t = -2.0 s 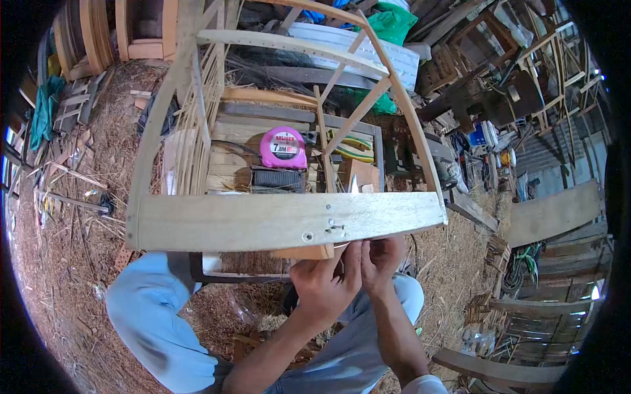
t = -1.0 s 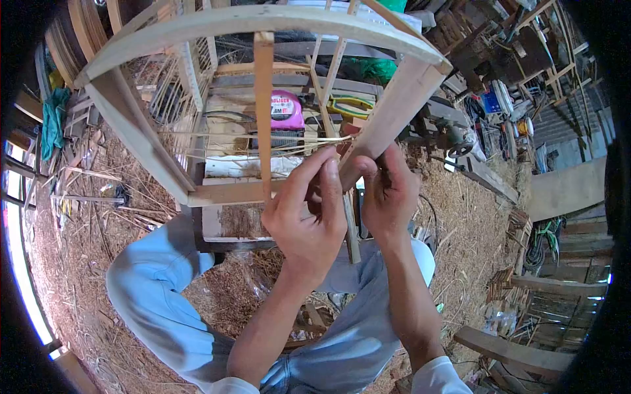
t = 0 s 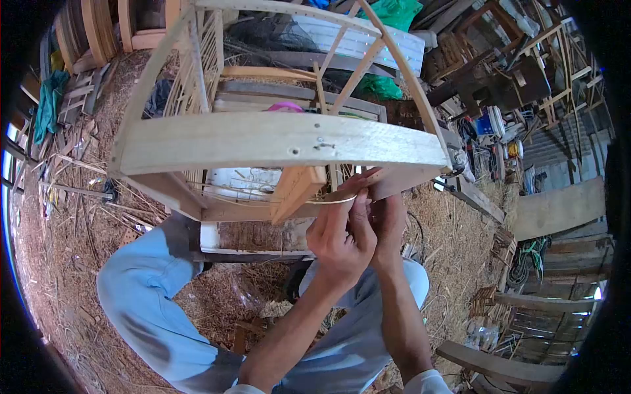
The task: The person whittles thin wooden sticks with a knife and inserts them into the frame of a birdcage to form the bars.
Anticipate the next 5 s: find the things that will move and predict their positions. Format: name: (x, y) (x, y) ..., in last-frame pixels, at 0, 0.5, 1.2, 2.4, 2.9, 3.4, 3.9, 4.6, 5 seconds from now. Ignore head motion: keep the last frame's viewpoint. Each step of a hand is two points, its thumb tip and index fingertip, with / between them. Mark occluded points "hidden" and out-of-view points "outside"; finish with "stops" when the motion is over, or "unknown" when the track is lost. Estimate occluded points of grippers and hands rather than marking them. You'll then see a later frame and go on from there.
wooden birdcage frame: (279, 108) (279, 108) (279, 108) (279, 108) (282, 97) (273, 49) (274, 53) (315, 80) (316, 76)
thin wooden cage bar stick: (314, 202) (314, 205) (309, 200) (298, 194) hidden hidden hidden hidden hidden
left hand: (358, 190)/(361, 187) (359, 192)/(359, 179) (360, 192)/(360, 180) (351, 189)/(354, 183) (349, 215)/(352, 214) (178, 56)/(168, 56) (228, 62)/(173, 23) (335, 155)/(332, 107) (333, 162)/(335, 121)
right hand: (355, 194)/(365, 178) (357, 195)/(362, 177) (353, 196)/(360, 178) (359, 198)/(361, 171) (359, 202)/(361, 178) (399, 96)/(400, 70) (376, 92)/(369, 85) (401, 155)/(409, 117) (428, 134)/(403, 127)

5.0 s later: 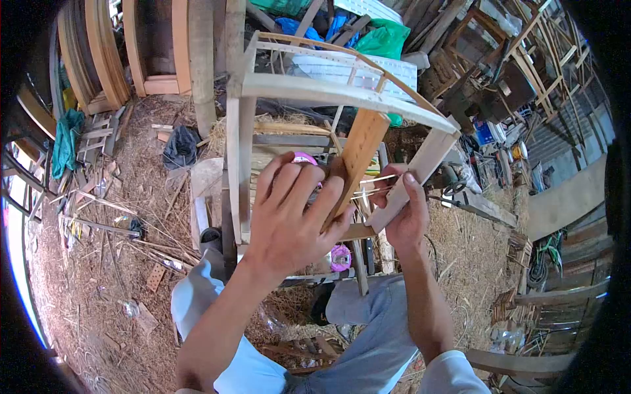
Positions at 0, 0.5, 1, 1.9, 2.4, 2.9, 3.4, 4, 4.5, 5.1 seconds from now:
wooden birdcage frame: (320, 133) (291, 140) (293, 146) stops
knife with dark handle: hidden (390, 261) (390, 261) (413, 243) hidden hidden hidden (183, 286) (190, 338) outside
long thin wooden stick: hidden hidden hidden hidden hidden (174, 242) (178, 243) (145, 255) (136, 282) (52, 219)
left hand: (338, 206)/(336, 181) (303, 220)/(288, 205) (280, 251)/(282, 235) (210, 318)/(203, 311) (188, 273)/(187, 273) (198, 259)/(199, 260) (207, 250)/(206, 250) (188, 262)/(187, 260) (167, 283)/(173, 284) (60, 247)/(62, 232)
right hand: (409, 173)/(390, 169) (350, 192)/(341, 189) (381, 229)/(383, 214) (401, 235)/(408, 228) (203, 301)/(200, 294) (215, 263)/(217, 263) (219, 264)/(221, 262) (185, 273)/(187, 271) (196, 305)/(196, 300) (242, 306)/(245, 303)

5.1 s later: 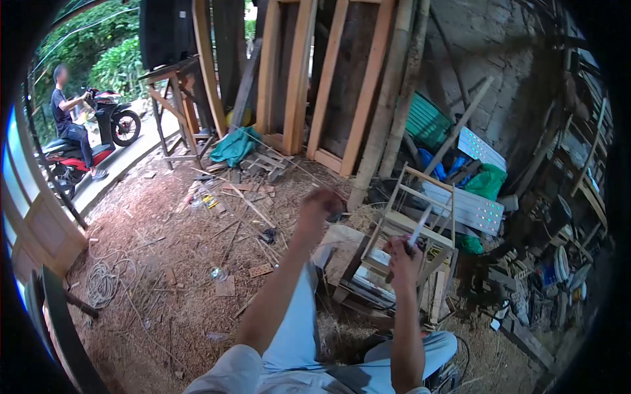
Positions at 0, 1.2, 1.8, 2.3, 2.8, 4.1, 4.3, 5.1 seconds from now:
knife with dark handle: (410, 242) (436, 266) (450, 293) (382, 312) (389, 322) (420, 317) (436, 319) (428, 305)
long thin wooden stick: (314, 181) hidden (390, 296) (401, 312) (414, 320) (404, 320) (401, 322) (402, 308)
left hand: (330, 192)/(333, 189) (384, 205)/(390, 200) (372, 304)/(374, 306) (366, 317)/(365, 317) (359, 328)/(359, 332) (343, 319)/(350, 317) (332, 319)/(338, 318) (341, 301)/(344, 303)
right hand: (395, 235)/(392, 240) (427, 259)/(417, 253) (449, 282)/(436, 282) (386, 309)/(375, 301) (392, 324)/(380, 324) (426, 312)/(413, 318) (438, 317)/(427, 323) (433, 304)/(419, 306)

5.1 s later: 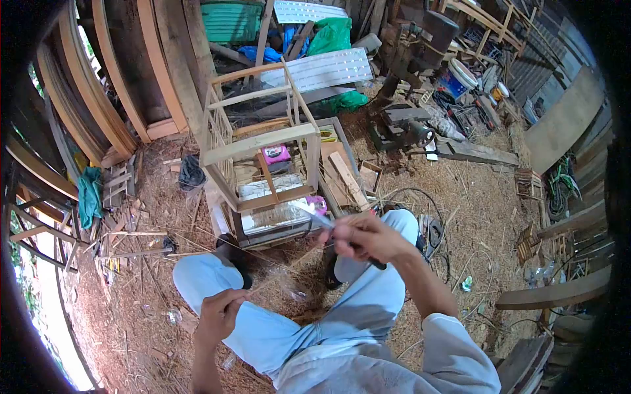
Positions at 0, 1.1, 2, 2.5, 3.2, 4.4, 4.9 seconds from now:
knife with dark handle: (335, 230) (374, 206) (435, 168) (340, 215) (332, 233) (372, 215) (342, 226)
long thin wooden stick: (308, 252) (315, 250) (267, 243) (291, 249) (296, 261) (308, 252) (285, 244)
left hand: (241, 294)/(245, 292) (240, 291)/(243, 288) (212, 284)/(215, 281) (248, 272)/(252, 267) (260, 279)/(265, 273) (244, 284)/(251, 278) (250, 266)/(253, 260)
right hand: (339, 226)/(325, 237) (377, 204)/(367, 210) (436, 155)/(422, 159) (342, 206)/(328, 215) (333, 229)/(322, 240) (375, 200)/(359, 211) (348, 219)/(330, 215)

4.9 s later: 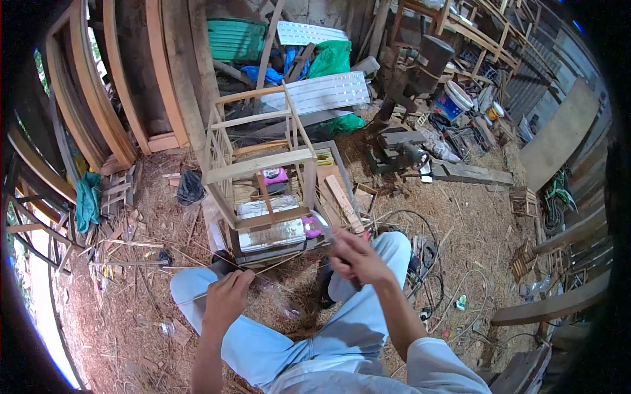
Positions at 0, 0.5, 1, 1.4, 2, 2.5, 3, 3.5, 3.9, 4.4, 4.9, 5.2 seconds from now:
knife with dark handle: (335, 246) (352, 239) (347, 235) (316, 268) (341, 238) (310, 267) (330, 260) (324, 260) (330, 261) (346, 240) (418, 199) (321, 262)
long thin wooden stick: (281, 262) (298, 270) (290, 267) (290, 281) (288, 271) (287, 288) (297, 288) (293, 280) (297, 285) (294, 274) (285, 266) (287, 270)
left hand: (247, 282)/(249, 275) (241, 294)/(246, 289) (230, 295)/(234, 291) (272, 302)/(277, 289) (268, 289)/(265, 284) (271, 303)/(269, 298) (270, 311)/(271, 302) (265, 293)/(266, 288) (265, 308)/(265, 304) (253, 299)/(253, 295) (233, 292)/(235, 290) (265, 283)/(265, 278)
right hand: (341, 239)/(324, 235) (354, 231)/(343, 241) (350, 226)/(329, 230) (317, 261)/(305, 275) (332, 235)/(316, 235) (311, 264)/(300, 277) (326, 261)/(316, 269) (326, 253)/(312, 261) (330, 260)/(316, 263) (342, 234)/(334, 243) (419, 190)/(406, 195) (322, 259)/(307, 245)

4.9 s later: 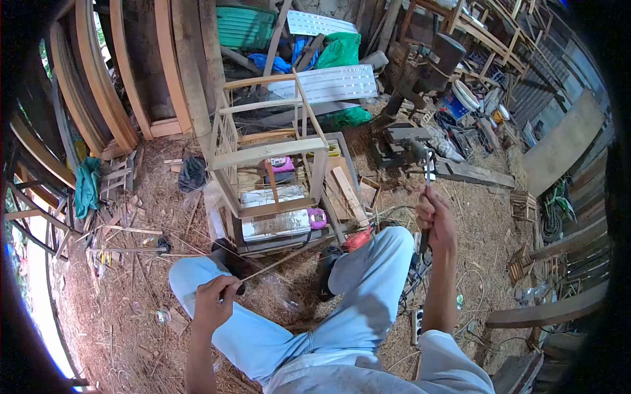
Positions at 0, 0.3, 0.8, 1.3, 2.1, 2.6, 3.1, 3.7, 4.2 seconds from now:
knife with dark handle: (428, 195) (329, 255) (409, 199) (369, 215) (355, 205) (324, 203) (324, 201) (300, 205) (300, 206)
long thin wooden stick: (291, 257) (294, 262) (274, 255) (293, 255) (244, 217) (268, 204) (272, 195) (263, 189) (218, 189)
left hand: (236, 283)/(238, 281) (271, 274)/(271, 269) (213, 284)/(214, 280) (234, 278)/(236, 277) (190, 242)/(174, 239) (221, 207)/(223, 206) (227, 207)/(232, 200) (230, 196)/(239, 192) (231, 190)/(239, 187)
right hand: (429, 186)/(416, 191) (331, 251)/(315, 237) (413, 191)/(398, 195) (372, 205)/(361, 217) (341, 196)/(342, 200) (307, 195)/(314, 188) (316, 181)/(319, 179) (305, 175)/(292, 177) (303, 174)/(294, 175)

